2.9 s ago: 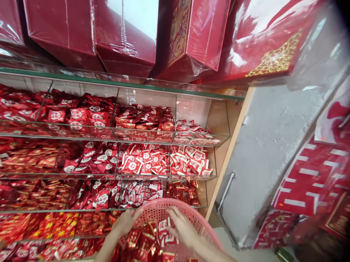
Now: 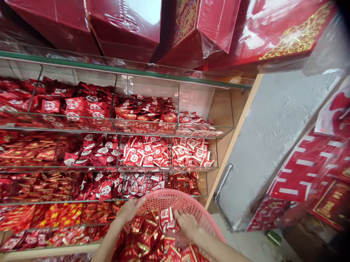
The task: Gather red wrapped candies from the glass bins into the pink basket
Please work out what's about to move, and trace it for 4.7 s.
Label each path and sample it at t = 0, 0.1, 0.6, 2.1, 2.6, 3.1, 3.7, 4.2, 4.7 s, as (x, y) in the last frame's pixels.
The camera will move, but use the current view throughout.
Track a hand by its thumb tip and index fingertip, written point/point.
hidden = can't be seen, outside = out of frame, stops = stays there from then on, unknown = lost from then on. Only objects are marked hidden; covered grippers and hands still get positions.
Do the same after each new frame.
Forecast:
pink plastic basket: (168, 229) (169, 229) (172, 222) (174, 211) (173, 216) (175, 234) (174, 219) (174, 209) (175, 211)
right hand: (186, 235)/(175, 214) (185, 232)/(174, 212) (187, 240)/(178, 212) (187, 142)/(191, 143) (178, 141)/(182, 142) (196, 155)/(193, 154) (181, 181)/(179, 180) (174, 152)/(179, 146) (174, 152)/(180, 144)

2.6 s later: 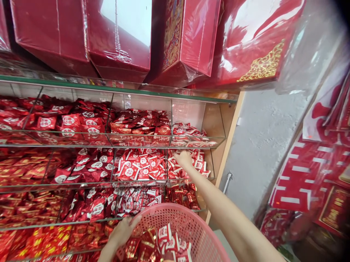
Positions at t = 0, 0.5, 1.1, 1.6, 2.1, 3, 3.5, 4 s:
pink plastic basket: (171, 236) (173, 258) (172, 240) (172, 227) (173, 229) (170, 244) (169, 259) outside
red and white wrapped candy: hidden hidden hidden hidden hidden (190, 165) (171, 231) hidden
right hand: (174, 153)/(178, 153) (192, 167)/(189, 166) (178, 195)/(176, 195) (170, 164)/(175, 158) (170, 164)/(176, 155) (185, 168)/(187, 164) (178, 238)/(172, 230) (184, 251)/(174, 235)

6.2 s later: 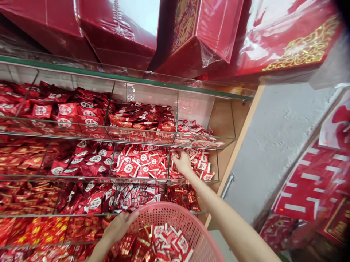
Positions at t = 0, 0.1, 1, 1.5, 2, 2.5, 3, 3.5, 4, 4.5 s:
pink plastic basket: (168, 235) (168, 236) (170, 246) (170, 258) (169, 260) (166, 249) (168, 245) (169, 244) (169, 246) (170, 236)
red and white wrapped candy: hidden (179, 153) (177, 162) (199, 176) (180, 229) hidden hidden hidden hidden hidden
red and white wrapped candy: hidden hidden hidden hidden hidden hidden hidden hidden (177, 169) (187, 165)
right hand: (174, 154)/(177, 151) (176, 154)/(179, 151) (176, 167)/(177, 159) (192, 182)/(195, 170) (179, 242)/(173, 228) (172, 261)/(168, 230) (188, 203)/(185, 196) (189, 168)/(189, 171) (173, 175)/(177, 171) (190, 163)/(188, 170)

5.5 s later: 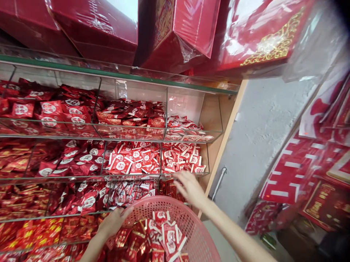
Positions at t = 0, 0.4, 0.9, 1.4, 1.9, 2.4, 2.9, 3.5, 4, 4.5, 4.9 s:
pink plastic basket: (163, 232) (164, 223) (163, 226) (163, 236) (164, 244) (162, 242) (159, 231) (165, 226) (165, 224) (164, 222) (164, 220)
red and white wrapped candy: hidden hidden hidden (195, 154) (192, 168) (177, 231) hidden hidden hidden hidden hidden
right hand: (176, 183)/(172, 178) (187, 166)/(191, 167) (191, 164)/(192, 167) (193, 160)/(196, 163) (192, 175)/(193, 178) (181, 231)/(180, 235) (170, 230)/(169, 228) (184, 155)/(186, 155) (176, 152)/(183, 145) (176, 153)/(179, 145) (175, 152)/(178, 144)

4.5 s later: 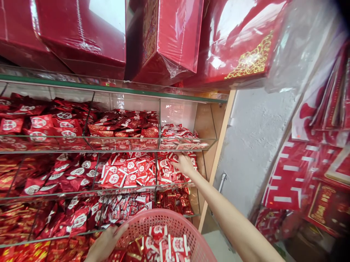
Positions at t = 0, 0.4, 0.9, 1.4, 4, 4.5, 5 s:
pink plastic basket: (162, 240) (162, 239) (162, 240) (160, 255) hidden hidden hidden
right hand: (172, 162)/(175, 154) (172, 161)/(174, 153) (172, 164)/(173, 154) (175, 165)/(176, 156) (187, 166)/(177, 153) (182, 164)/(179, 155) (182, 164)/(181, 158)

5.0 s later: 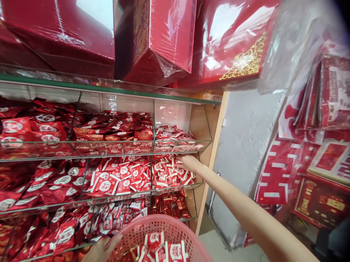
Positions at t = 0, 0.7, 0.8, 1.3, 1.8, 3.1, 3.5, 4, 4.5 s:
pink plastic basket: hidden outside outside outside (157, 261) (156, 238) (157, 241) (158, 251) outside
red and white wrapped candy: hidden hidden hidden hidden hidden hidden (175, 172) (175, 170) (177, 192)
right hand: (177, 166)/(176, 160) (172, 257)/(169, 242) (170, 257)/(168, 244) (172, 244)/(166, 239) (169, 236)/(162, 235) (170, 179)/(175, 166) (170, 178)/(174, 167) (173, 172)/(175, 169) (172, 194)/(172, 188)

